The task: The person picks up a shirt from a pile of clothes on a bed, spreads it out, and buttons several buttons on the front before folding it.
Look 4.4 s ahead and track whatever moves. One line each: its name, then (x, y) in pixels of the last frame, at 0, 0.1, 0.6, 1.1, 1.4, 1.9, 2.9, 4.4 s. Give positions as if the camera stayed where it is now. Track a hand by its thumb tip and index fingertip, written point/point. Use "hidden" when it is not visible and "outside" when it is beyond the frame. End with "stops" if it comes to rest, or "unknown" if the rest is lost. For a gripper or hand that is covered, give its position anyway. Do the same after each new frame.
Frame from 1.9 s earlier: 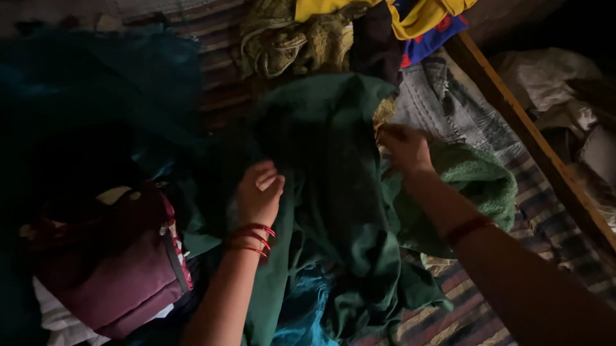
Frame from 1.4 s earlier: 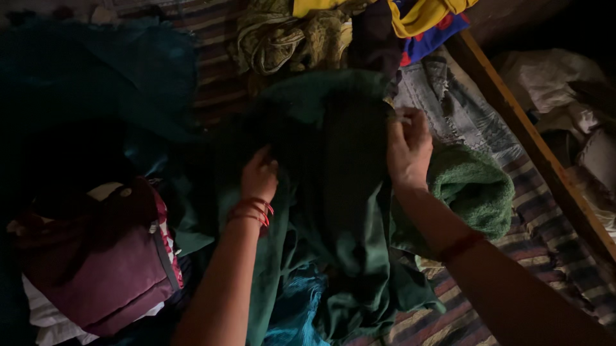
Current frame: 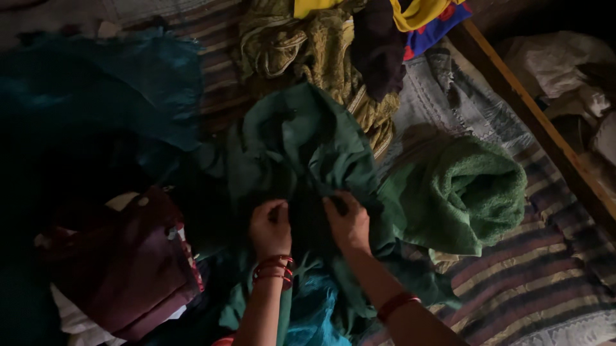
dark green button-up shirt: (308, 197) (305, 199) (287, 210) (298, 206) (296, 207) (295, 210) (297, 205) (290, 210)
left hand: (285, 205)/(282, 201) (276, 207)/(276, 203) (270, 225)/(264, 211) (292, 217)/(289, 202) (283, 214)/(279, 206) (290, 219)/(284, 215) (284, 217)/(283, 214) (285, 220)/(278, 210)
right hand: (326, 199)/(335, 193) (324, 199)/(333, 193) (295, 223)/(298, 206) (305, 216)/(305, 210) (296, 222)/(300, 212) (298, 223)/(303, 216) (294, 218)/(296, 213) (296, 221)/(302, 213)

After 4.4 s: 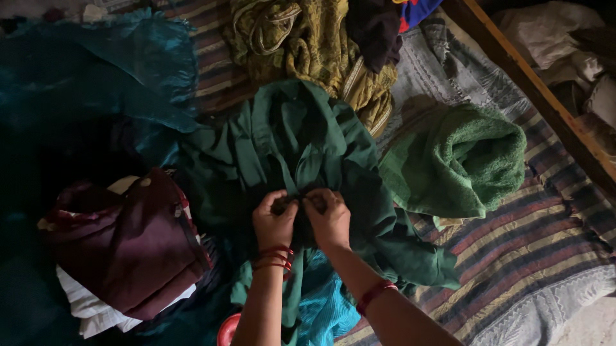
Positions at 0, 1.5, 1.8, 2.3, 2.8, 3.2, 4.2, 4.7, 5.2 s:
dark green button-up shirt: (300, 190) (297, 187) (297, 188) (301, 186) (306, 185) (305, 180) (304, 83) (306, 101) (301, 119)
left hand: (295, 201)/(288, 191) (291, 200)/(271, 188) (292, 203)/(273, 188) (294, 196)/(271, 189) (262, 149)/(257, 150) (258, 128)/(233, 100) (276, 105)/(258, 95) (308, 201)/(309, 193) (306, 239)/(305, 217)
right hand: (307, 200)/(313, 193) (301, 202)/(303, 193) (298, 200)/(302, 194) (306, 196)/(307, 193) (350, 146)/(356, 140) (355, 126)/(365, 116) (379, 79)/(388, 62) (369, 181)/(368, 154) (371, 232)/(377, 188)

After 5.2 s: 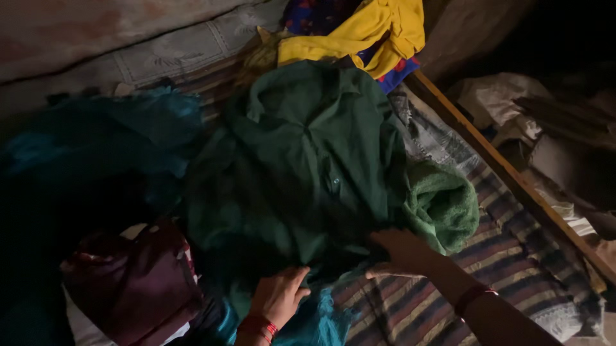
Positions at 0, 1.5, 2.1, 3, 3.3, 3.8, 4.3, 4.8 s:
dark green button-up shirt: (303, 178) (324, 167) (321, 159) (318, 160) (320, 159) (317, 161) (315, 164) (315, 165)
left hand: (310, 285)/(309, 265) (325, 157)/(309, 148) (315, 160)/(312, 158) (316, 163)/(315, 163) (320, 164)/(318, 163) (319, 166)/(316, 167) (325, 203)/(320, 203) (320, 233)/(316, 218)
right hand: (368, 276)/(370, 235) (332, 151)/(336, 142) (328, 156)/(330, 148) (326, 160)/(326, 154) (326, 158)/(326, 151) (324, 159)/(328, 153) (336, 203)/(346, 189) (351, 217)/(350, 204)

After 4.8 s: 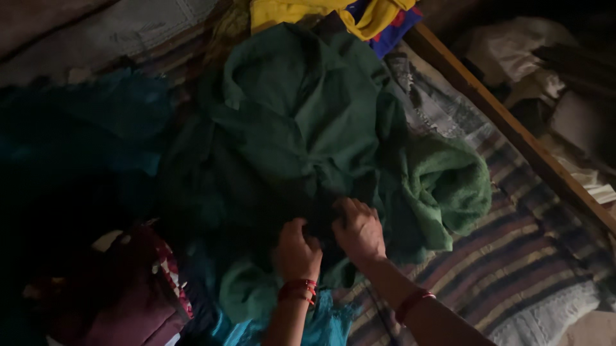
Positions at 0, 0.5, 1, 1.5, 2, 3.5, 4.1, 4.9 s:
dark green button-up shirt: (298, 163) (290, 175) (297, 171) (302, 163) (302, 165) (302, 163) (299, 161) (297, 166)
left hand: (309, 236)/(303, 221) (292, 271)/(288, 247) (315, 224)/(314, 206) (311, 197)/(305, 197) (314, 200)/(310, 196) (313, 203)/(312, 203) (316, 201)/(312, 201) (326, 230)/(311, 226)
right hand: (339, 220)/(338, 206) (330, 256)/(329, 240) (327, 209)/(324, 195) (327, 193)/(331, 186) (320, 200)/(321, 192) (324, 199)/(324, 192) (320, 197)/(325, 188) (329, 232)/(335, 212)

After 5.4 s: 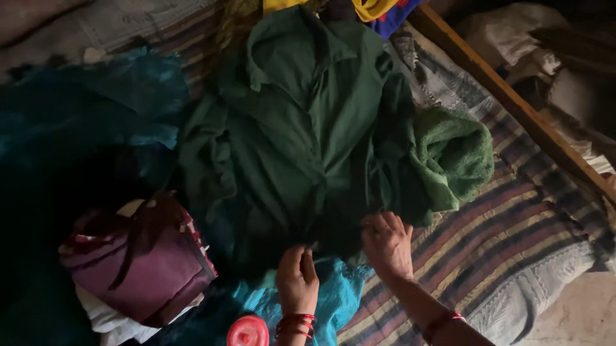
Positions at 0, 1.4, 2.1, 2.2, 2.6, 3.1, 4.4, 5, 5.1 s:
dark green button-up shirt: (306, 146) (315, 139) (317, 138) (316, 138) (314, 139) stops
left hand: (309, 253)/(308, 246) (325, 209)/(318, 207) (329, 213)/(326, 211) (329, 214)/(327, 213) (330, 217)/(323, 215) (321, 214)/(320, 213) (322, 219)/(322, 214) stops
right hand: (368, 229)/(364, 224) (350, 210)/(348, 203) (345, 210)/(343, 203) (343, 210)/(340, 202) (343, 210)/(342, 204) (344, 215)/(344, 204) (334, 214)/(331, 207) stops

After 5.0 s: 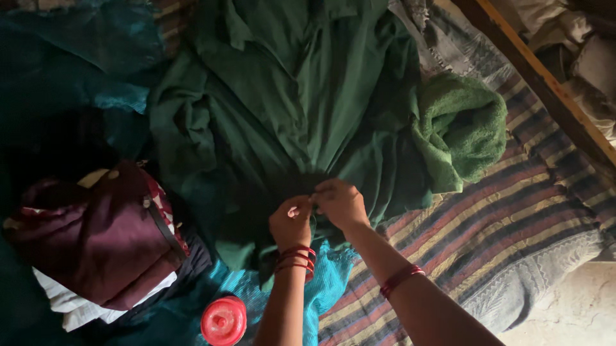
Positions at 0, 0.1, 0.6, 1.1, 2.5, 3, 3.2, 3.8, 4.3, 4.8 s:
dark green button-up shirt: (296, 113) (297, 112) (295, 111) (301, 123) (301, 132) (304, 129) (303, 129) (301, 128) (301, 126) (296, 112)
left hand: (309, 203)/(309, 200) (308, 202)/(307, 200) (305, 198)/(301, 197) (309, 252)/(299, 239) (320, 250)/(316, 252) (322, 248)/(321, 247) (324, 251)/(323, 248) (323, 246)/(319, 245) (312, 241)/(316, 238) (298, 207)/(298, 205)
right hand: (317, 196)/(317, 189) (317, 197)/(318, 189) (312, 210)/(321, 193) (356, 246)/(347, 226) (328, 248)/(328, 236) (329, 250)/(330, 239) (329, 249)/(331, 237) (330, 245)/(334, 232) (329, 245)/(333, 232) (318, 212)/(320, 198)

